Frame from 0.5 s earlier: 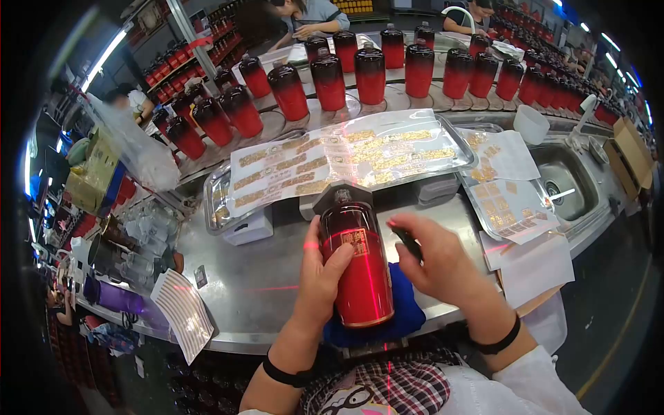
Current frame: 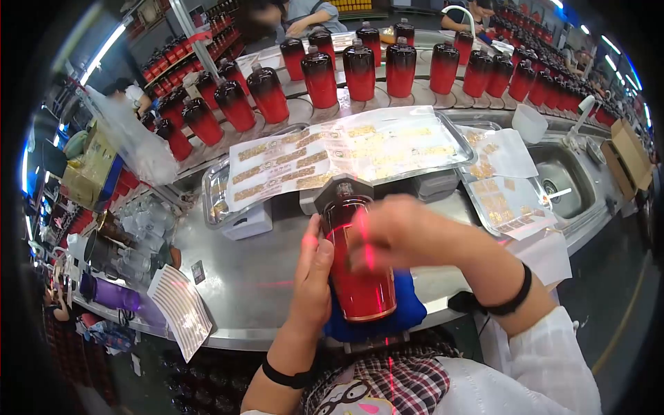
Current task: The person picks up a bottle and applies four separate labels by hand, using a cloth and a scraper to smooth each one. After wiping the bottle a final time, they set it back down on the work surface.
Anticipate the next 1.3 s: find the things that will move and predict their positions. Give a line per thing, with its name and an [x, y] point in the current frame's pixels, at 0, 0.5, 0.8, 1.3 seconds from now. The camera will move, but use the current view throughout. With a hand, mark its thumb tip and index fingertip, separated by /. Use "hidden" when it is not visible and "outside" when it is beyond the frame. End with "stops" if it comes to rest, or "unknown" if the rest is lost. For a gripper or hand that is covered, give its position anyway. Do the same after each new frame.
green scraper with black grip: [395, 213] [376, 191] [412, 221] [373, 237]
small clear label film: [358, 237] [358, 237] [342, 236] [327, 252]
left hand: [323, 241]/[322, 216] [338, 257]/[314, 212] [369, 275]/[369, 226] [335, 284]/[320, 244]
right hand: [361, 266]/[364, 252] [371, 192]/[379, 182] [406, 218]/[406, 204] [364, 234]/[368, 225]

